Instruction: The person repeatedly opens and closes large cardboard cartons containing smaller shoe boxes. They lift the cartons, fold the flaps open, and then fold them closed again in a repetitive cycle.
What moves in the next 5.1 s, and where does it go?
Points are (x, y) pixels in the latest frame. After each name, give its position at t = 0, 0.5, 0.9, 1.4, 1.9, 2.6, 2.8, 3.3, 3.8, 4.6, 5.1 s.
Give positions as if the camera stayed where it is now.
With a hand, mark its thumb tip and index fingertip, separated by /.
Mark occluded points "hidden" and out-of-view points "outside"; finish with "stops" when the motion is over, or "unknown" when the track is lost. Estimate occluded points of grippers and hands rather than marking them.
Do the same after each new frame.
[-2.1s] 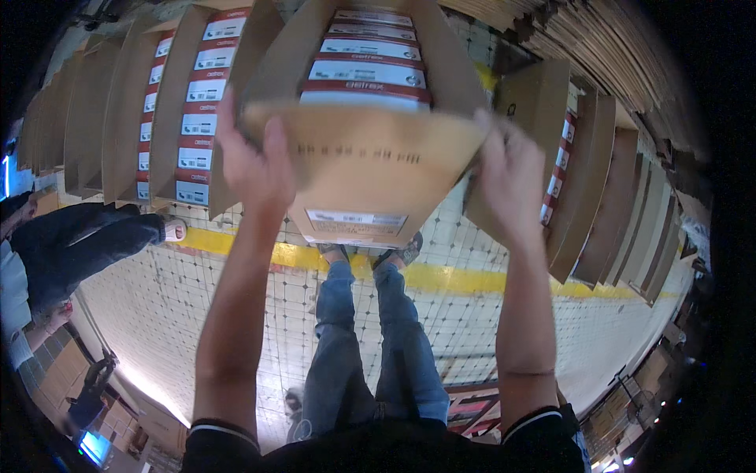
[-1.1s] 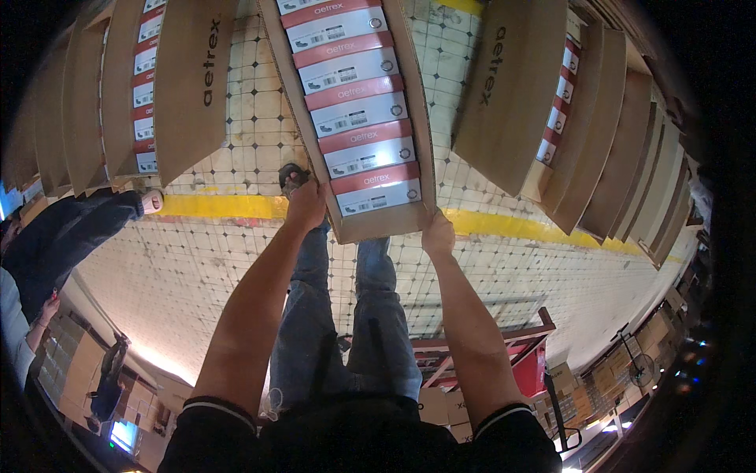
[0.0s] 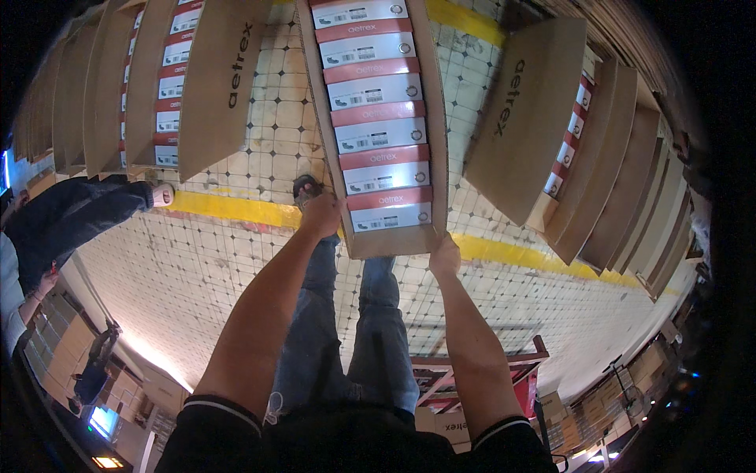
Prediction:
brown aetrex carton of shoe boxes: (376, 118) (376, 112) (376, 115) (375, 116) (384, 114) (384, 114) (377, 106) (256, 66) (276, 67) stops
left hand: (345, 200)/(333, 204) (347, 201)/(340, 205) (349, 203)/(339, 208) (350, 206)/(341, 214) (356, 207)/(343, 214) (333, 129)/(324, 140) (316, 127)/(310, 134) (187, 128)/(184, 127) (410, 261)/(398, 258) (515, 179)/(506, 157) (515, 188)/(507, 161)
right hand: (430, 246)/(443, 237) (434, 244)/(444, 239) (434, 243)/(443, 240) (435, 243)/(445, 242) (437, 245)/(449, 243) (443, 146)/(454, 155) (434, 133)/(442, 140) (257, 132)/(259, 135) (517, 228)/(515, 228) (536, 200)/(529, 205) (594, 63)/(578, 58)

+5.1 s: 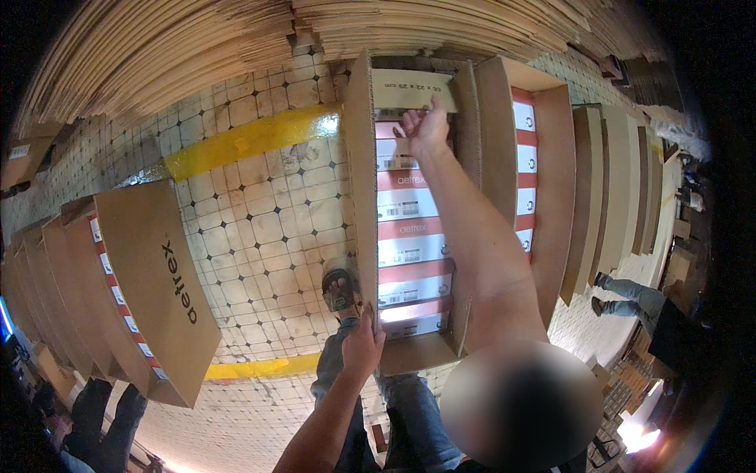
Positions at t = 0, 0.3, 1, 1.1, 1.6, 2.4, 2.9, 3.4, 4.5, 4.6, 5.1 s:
brown aetrex carton of shoe boxes: (411, 219) (415, 210) (405, 215) (404, 218) (416, 216) (404, 229) (413, 237) (422, 253) (420, 269) (419, 268) (394, 263)
left hand: (382, 329)/(366, 303) (385, 331)/(369, 305) (388, 333)/(369, 312) (394, 351)/(375, 328) (404, 354)/(397, 337) (387, 358)/(377, 348) (392, 378)/(383, 366) (424, 388)/(397, 374) (446, 385)/(423, 371) (440, 381)/(415, 368) (380, 367)/(365, 365)
right hand: (440, 92)/(420, 97) (443, 37)/(432, 39) (451, 342)/(462, 327) (449, 338)/(459, 324) (456, 325)/(465, 307) (450, 340)/(470, 325) (451, 343)/(462, 327) (545, 366)/(549, 344) (527, 357)/(523, 345) (523, 357)/(518, 344) (433, 365)/(440, 366)

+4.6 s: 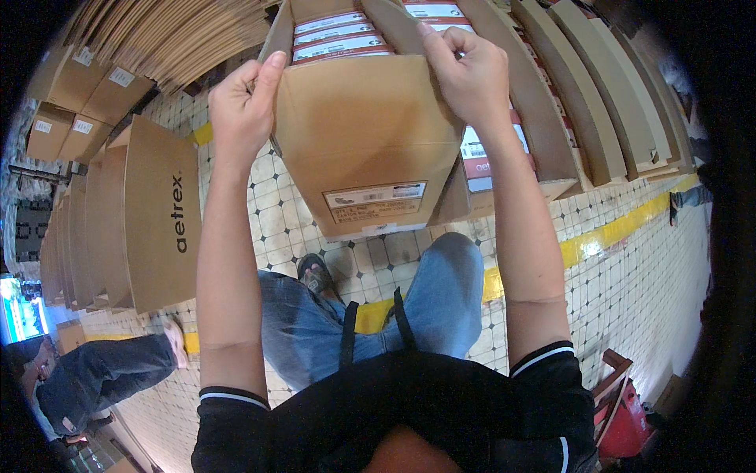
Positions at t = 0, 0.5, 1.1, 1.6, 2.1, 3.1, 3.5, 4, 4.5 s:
brown aetrex carton of shoe boxes: (364, 124) (351, 140) (361, 167) (361, 154) (364, 156) (364, 142) (368, 142) (366, 137) (364, 135)
left hand: (276, 59)/(273, 88) (279, 172)/(268, 180) (300, 155)/(296, 132) (296, 153)/(295, 130) (301, 153)/(295, 124) (278, 123)/(268, 111) (273, 118)/(263, 109) (279, 118)/(272, 111) (284, 115)/(277, 108)
right hand: (420, 31)/(445, 64) (396, 234)/(407, 237) (406, 257)/(408, 224) (407, 234)/(411, 202) (407, 237)/(411, 204) (407, 188)/(419, 162) (410, 191)/(422, 164) (407, 197)/(422, 166) (409, 201)/(424, 167)

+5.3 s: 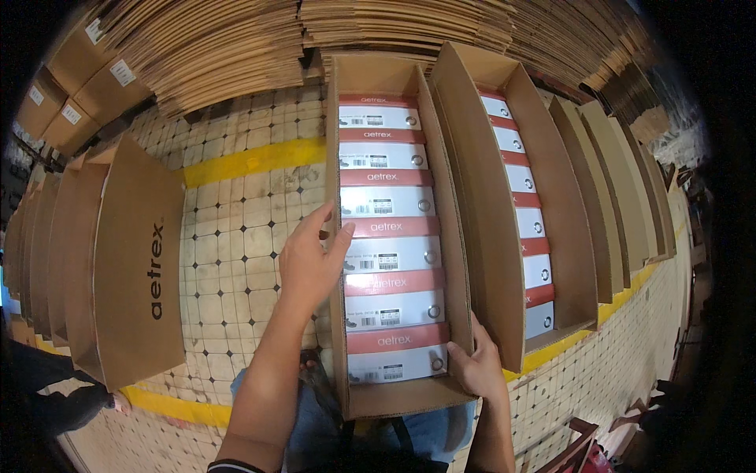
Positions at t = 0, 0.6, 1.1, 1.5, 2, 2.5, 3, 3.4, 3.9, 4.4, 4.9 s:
brown aetrex carton of shoe boxes: (392, 239) (387, 239) (378, 241) (192, 263) (180, 269) stops
wide brown aetrex carton of shoe boxes: (520, 210) (520, 210) (520, 210) (520, 210) (520, 210) (520, 210) (494, 206) (501, 220) (498, 231) (506, 243) (512, 243)
left hand: (350, 229)/(327, 204) (346, 234)/(327, 201) (305, 222)/(299, 234) (121, 255)/(125, 253) (358, 472)/(357, 466) (452, 414)/(449, 406) (511, 271)/(504, 239) (504, 265)/(502, 237) (515, 354)/(503, 346) (552, 292)/(542, 268) (569, 289)/(554, 267)
right hand: (450, 346)/(467, 309) (453, 333)/(463, 309) (436, 243)/(442, 243) (214, 294)/(217, 293) (415, 457)/(414, 454) (572, 361)/(571, 351) (544, 324)/(545, 317) (555, 341)/(559, 336) (557, 343)/(569, 332) (609, 283)/(614, 266) (622, 282)/(623, 262)

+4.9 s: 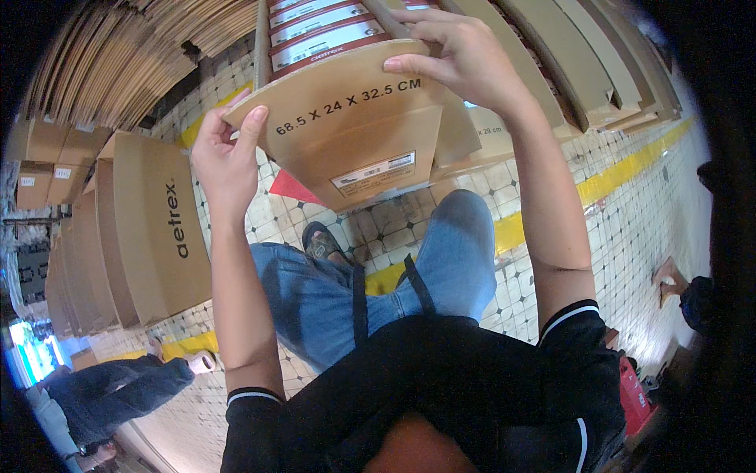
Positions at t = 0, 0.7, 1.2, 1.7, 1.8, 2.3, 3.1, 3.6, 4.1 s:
wide brown aetrex carton of shoe boxes: (348, 101) (347, 101) (356, 110) (359, 123) (359, 124) (358, 122) (349, 100) (347, 93) (344, 88)
left hand: (262, 110)/(251, 102) (260, 117)/(252, 111) (309, 107)/(281, 92) (288, 123)/(280, 96) (287, 116)/(281, 94) (286, 89)/(280, 81) (286, 91)/(280, 79) stops
right hand: (393, 63)/(413, 43) (397, 76)/(422, 57) (413, 121)/(426, 105) (447, 128)/(431, 99) (449, 129)/(431, 100) (448, 135)/(427, 97) (453, 141)/(431, 103) stops

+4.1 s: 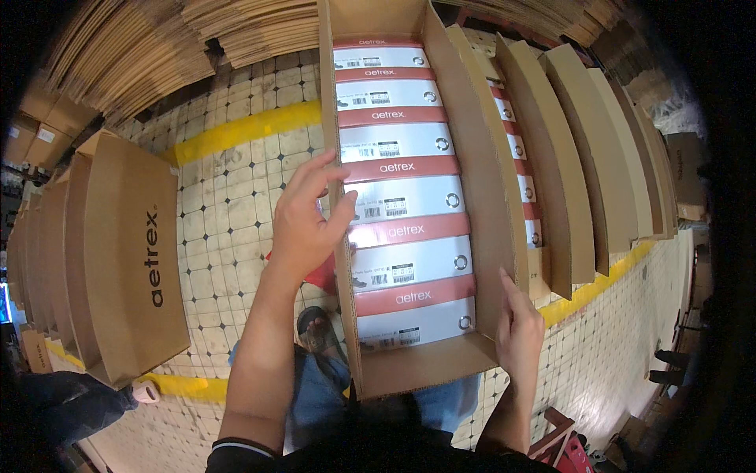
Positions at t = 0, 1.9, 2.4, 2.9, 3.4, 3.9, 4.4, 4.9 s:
wide brown aetrex carton of shoe boxes: (408, 201) (402, 175) (398, 170) (359, 176) (126, 256) (173, 244) stops
brown aetrex carton of shoe boxes: (532, 171) (532, 171) (532, 171) (532, 171) (532, 171) (532, 171) (498, 173) (479, 180)
left hand: (350, 195)/(346, 170) (352, 199)/(332, 161) (336, 193)/(323, 194) (259, 194)/(255, 208) (101, 325)/(103, 320) (444, 423)/(431, 417) (493, 194)/(463, 193) (440, 223)/(418, 231)
right hand: (507, 309)/(505, 272) (492, 320)/(508, 286) (482, 314)/(498, 279) (449, 231)/(456, 246) (167, 381)/(169, 361) (521, 371)/(531, 350) (548, 258)/(549, 236) (554, 256)/(553, 255)

